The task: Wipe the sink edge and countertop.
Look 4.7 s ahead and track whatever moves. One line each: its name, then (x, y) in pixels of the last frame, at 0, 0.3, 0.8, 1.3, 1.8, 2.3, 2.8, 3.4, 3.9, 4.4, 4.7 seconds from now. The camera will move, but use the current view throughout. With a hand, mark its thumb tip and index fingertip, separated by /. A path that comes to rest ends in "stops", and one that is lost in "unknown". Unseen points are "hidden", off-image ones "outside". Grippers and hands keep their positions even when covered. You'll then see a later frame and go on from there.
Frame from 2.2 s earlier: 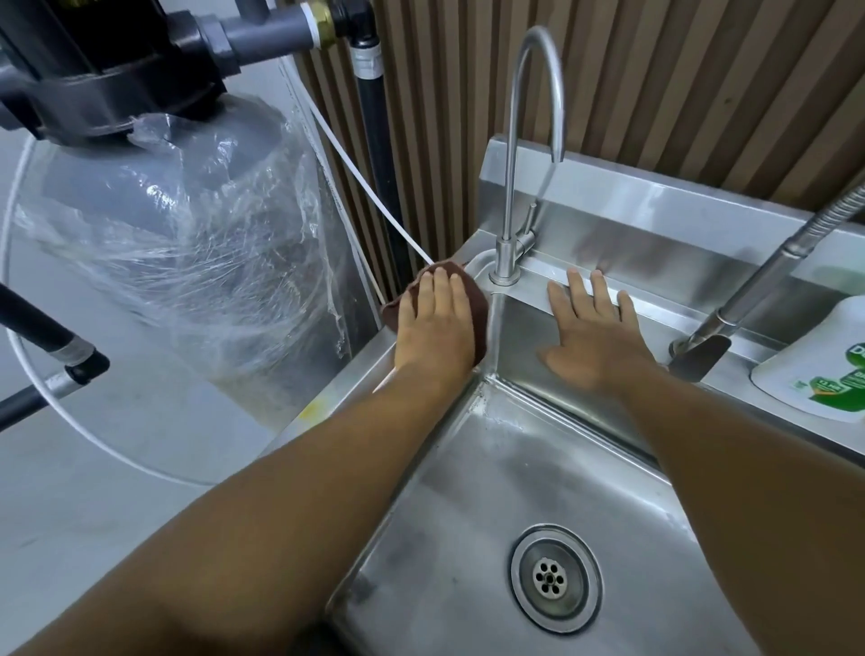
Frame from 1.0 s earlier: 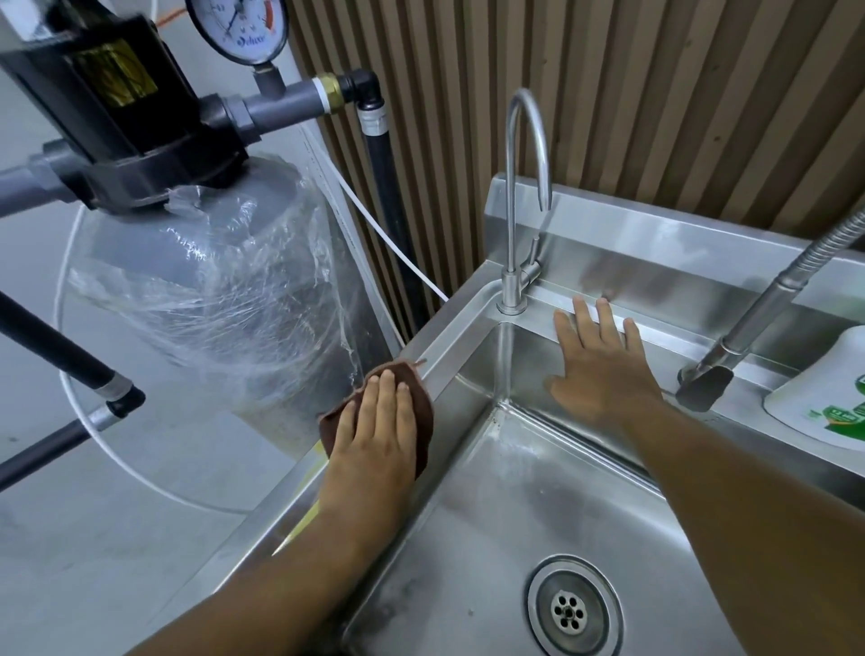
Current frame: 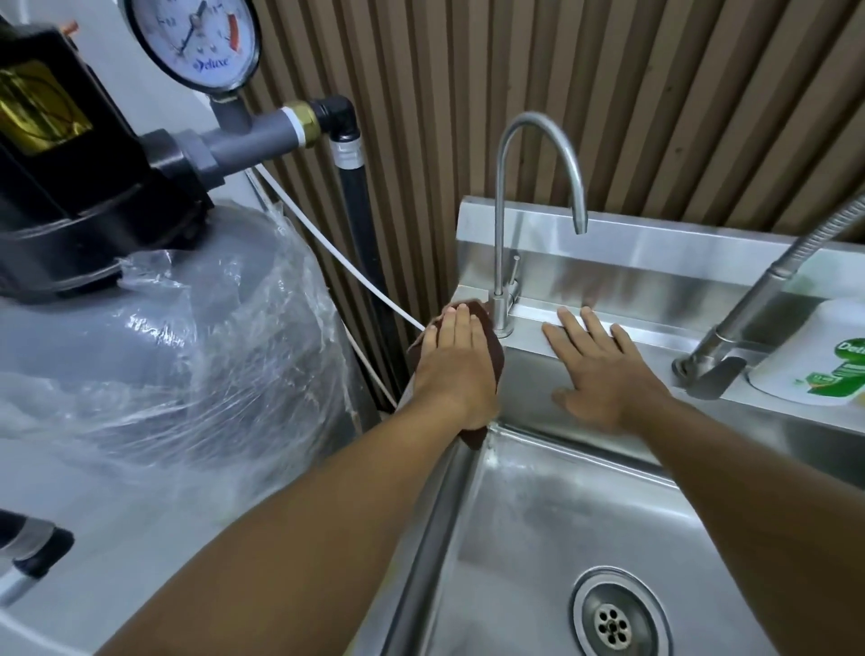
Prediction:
brown cleaning cloth: (459, 354) (433, 406) (429, 498) (424, 467) outside outside (366, 588) outside outside outside outside
left hand: (490, 391)/(469, 308) (474, 446)/(437, 363) (443, 497)/(445, 427) (443, 514)/(447, 416) outside/(387, 603) outside/(393, 578) outside/(413, 521) outside outside outside outside
right hand: (549, 388)/(547, 318) (561, 389)/(550, 323) (447, 524)/(434, 497) (456, 445)/(427, 429) (345, 642)/(341, 618) (352, 584)/(345, 580) (389, 541)/(348, 540) outside outside outside outside

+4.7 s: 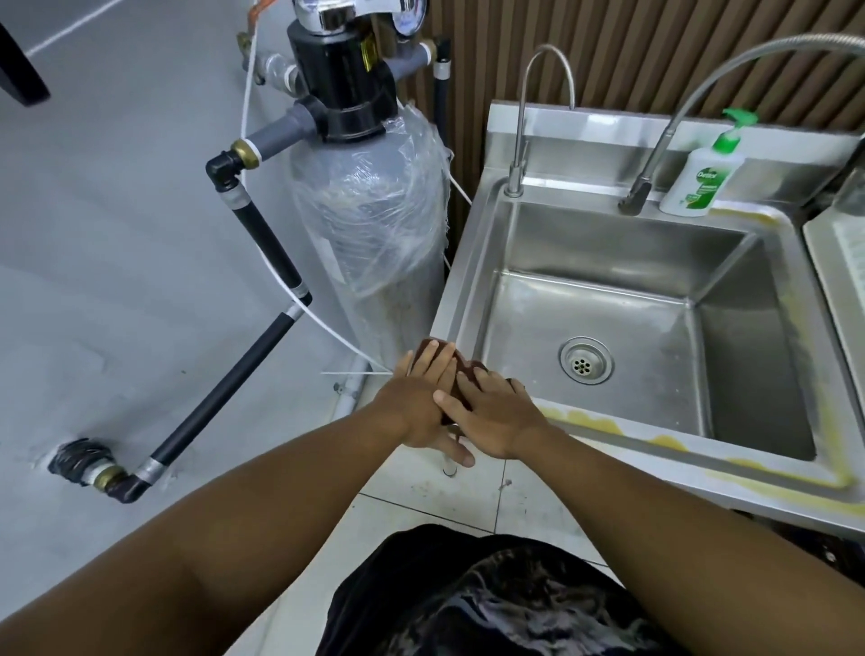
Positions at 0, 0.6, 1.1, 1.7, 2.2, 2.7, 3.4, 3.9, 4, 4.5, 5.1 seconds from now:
brown cleaning cloth: (462, 371) (508, 405) (460, 395) (512, 407) (605, 431) (657, 440) (487, 398) (496, 400) (515, 405) (636, 433) (534, 401)
left hand: (473, 460)/(457, 351) (550, 501)/(520, 393) (476, 483)/(447, 371) (537, 510)/(502, 381) (619, 544)/(598, 404) (650, 558)/(646, 416) (475, 498)/(484, 380) (499, 499)/(494, 381) (518, 505)/(515, 386) (639, 542)/(625, 409) (551, 484)/(531, 385)
right hand: (441, 392)/(455, 370) (501, 414)/(504, 409) (433, 421)/(457, 382) (493, 440)/(512, 394) (583, 460)/(609, 414) (634, 464)/(659, 424) (442, 429)/(497, 383) (457, 438)/(501, 387) (479, 443)/(520, 392) (620, 476)/(636, 416) (521, 425)/(532, 385)

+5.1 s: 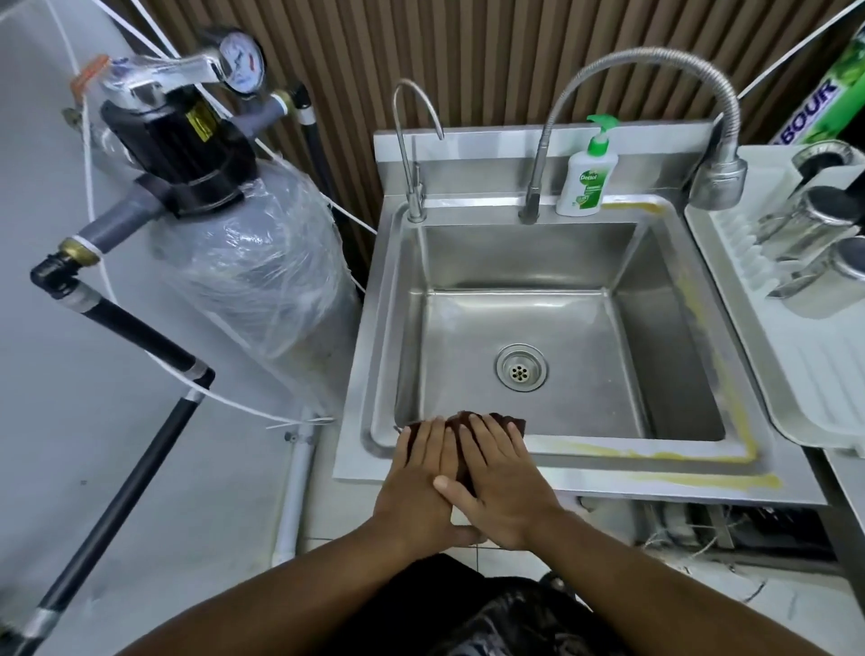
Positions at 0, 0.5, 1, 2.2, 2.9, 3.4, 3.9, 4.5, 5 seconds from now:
brown cleaning cloth: (459, 441) (424, 461) (448, 456) (497, 450) (615, 464) (696, 463) (712, 458) (694, 449) (700, 463)
left hand: (489, 524)/(457, 422) (378, 408)/(375, 379) (378, 406)/(375, 378) (522, 488)/(506, 426) (643, 531)/(613, 438) (734, 534)/(708, 429) (642, 411)/(634, 392) (606, 421)/(582, 428) (605, 419)/(584, 426)
right hand: (442, 477)/(457, 422) (393, 433)/(430, 433) (431, 431)/(457, 441) (526, 500)/(527, 449) (640, 524)/(641, 464) (721, 518)/(722, 463) (703, 458)/(715, 447) (646, 450)/(656, 478) (674, 448)/(676, 473)

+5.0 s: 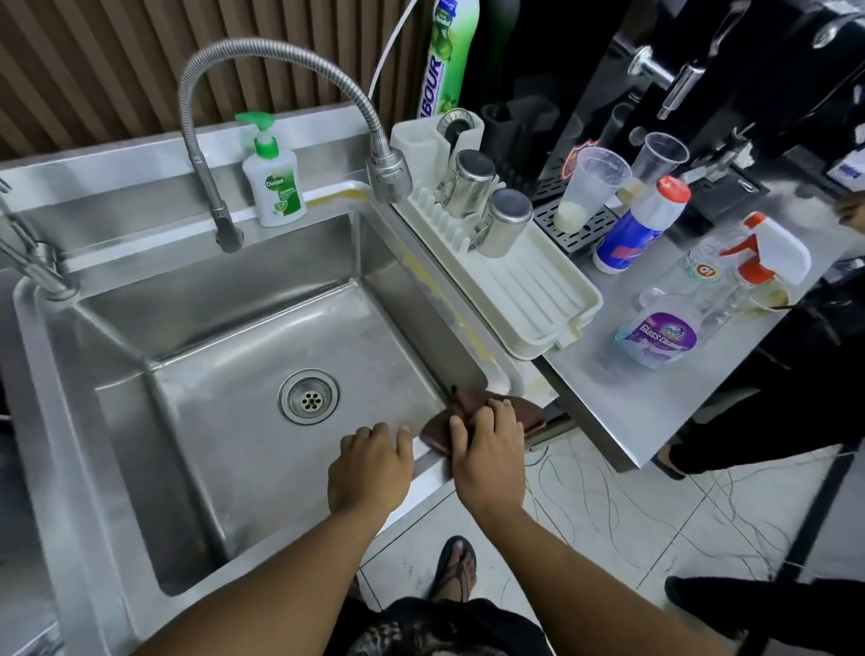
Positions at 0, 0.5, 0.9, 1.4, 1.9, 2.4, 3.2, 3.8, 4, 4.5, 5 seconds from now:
brown cleaning cloth: (480, 421) (490, 417) (524, 393) (523, 396) (523, 394) (516, 392) (512, 398) (496, 403) (455, 418) (454, 432) (455, 444)
left hand: (398, 426)/(385, 438) (397, 427)/(385, 438) (397, 427)/(383, 437) (397, 427)/(384, 437) (390, 427)/(383, 438) (388, 427)/(384, 435) (385, 432)/(375, 413) (386, 433)/(375, 409) (382, 435)/(367, 402) stops
right hand: (458, 421)/(469, 437) (462, 426)/(488, 390) (505, 399)/(513, 375) (498, 390)/(532, 367) (472, 404)/(493, 372) (471, 406)/(484, 375) (489, 414)/(487, 379) (450, 421)/(447, 405) (423, 428)/(435, 435) (430, 476)/(420, 434) (425, 483)/(414, 443)

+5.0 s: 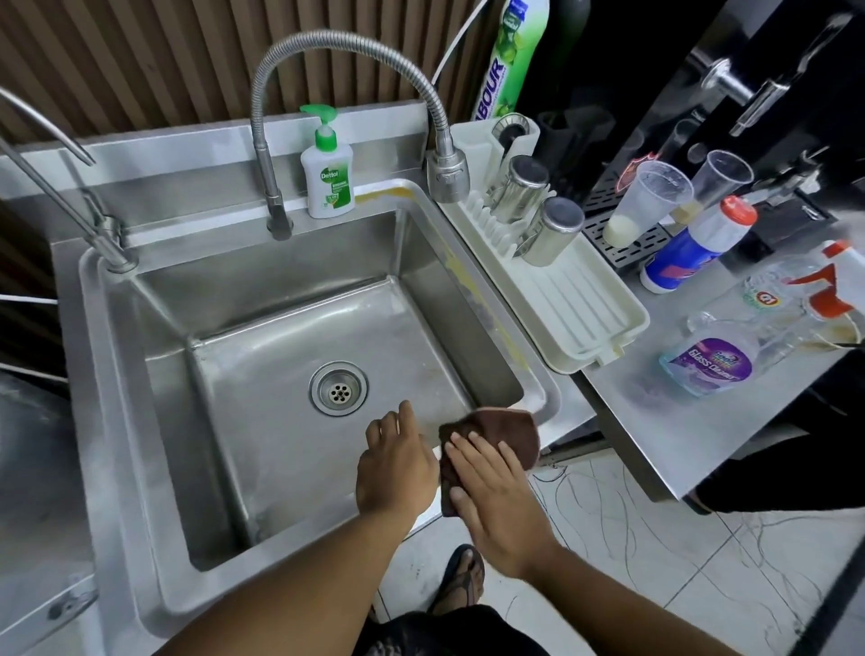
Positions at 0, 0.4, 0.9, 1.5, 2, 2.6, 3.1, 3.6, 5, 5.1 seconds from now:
brown cleaning cloth: (488, 452) (527, 432) (524, 369) (518, 350) (516, 356) (479, 296) (477, 294) (463, 272) stops
flexible metal faucet hose with spray head: (338, 39) (338, 39) (338, 39) (314, 54) (235, 81) (158, 117) stops
left hand: (417, 434)/(403, 400) (414, 434)/(402, 405) (444, 286)/(397, 275) (443, 213)/(430, 206) (317, 249)/(281, 255) (242, 225)/(291, 229) (301, 185)/(269, 194) (273, 164)/(269, 175) (276, 183)/(266, 194) (275, 182)/(265, 193)
right hand: (455, 489)/(445, 447) (498, 464)/(487, 421) (504, 392)/(500, 339) (495, 382)/(498, 342) (510, 394)/(504, 355) (471, 319)/(465, 277) (483, 329)/(470, 293) (457, 299)/(454, 269) (456, 301)/(450, 265) (454, 295)/(450, 260)

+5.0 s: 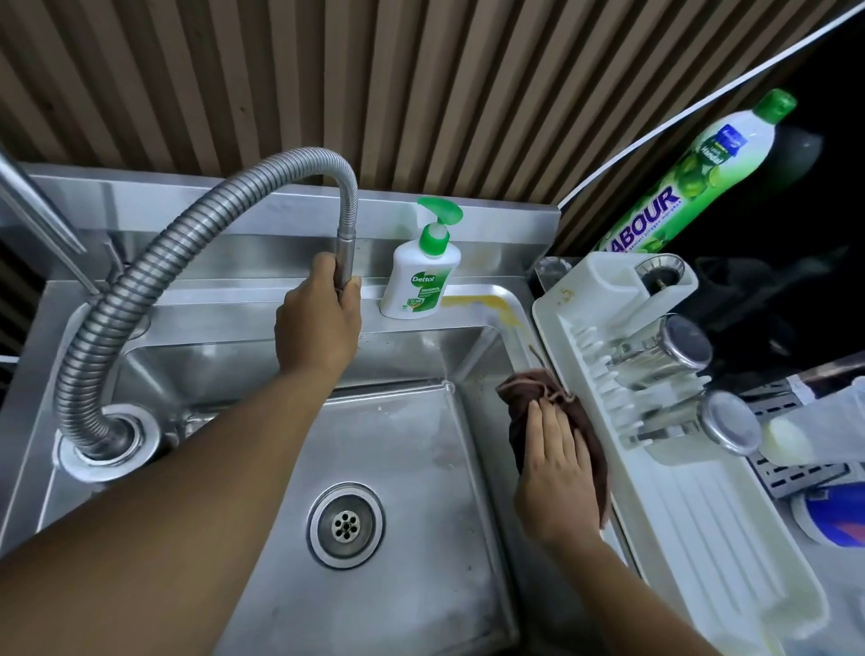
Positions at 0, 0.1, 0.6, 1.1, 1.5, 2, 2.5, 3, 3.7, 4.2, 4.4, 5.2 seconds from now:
brown cleaning cloth: (553, 433) (550, 428) (528, 368) (541, 400) (533, 394) (526, 464) (532, 517) (535, 388) (528, 368) (522, 350) (537, 393) (440, 200)
white and green Dettol soap pump bottle: (422, 273) (422, 273) (422, 273) (422, 273) (422, 273) (422, 273) (422, 273) (422, 273) (422, 273) (422, 273) (422, 273) (328, 322)
left hand: (354, 277)/(338, 287) (354, 276)/(337, 287) (355, 277)/(338, 289) (352, 278)/(335, 289) (352, 277)/(337, 287) (351, 277)/(336, 283) (352, 276)/(338, 280) (353, 275)/(336, 286) (355, 275)/(342, 284) (403, 309)/(371, 278) (458, 278)/(413, 220) (353, 327)/(322, 302)
right hand: (537, 477)/(538, 418) (535, 465)/(539, 410) (507, 396)/(517, 345) (522, 427)/(533, 383) (501, 444)/(492, 404) (538, 513)/(512, 496) (553, 556)/(530, 520) (525, 445)/(518, 396) (517, 397)/(523, 358) (501, 374)/(513, 327) (513, 435)/(520, 379) (415, 229)/(420, 171)

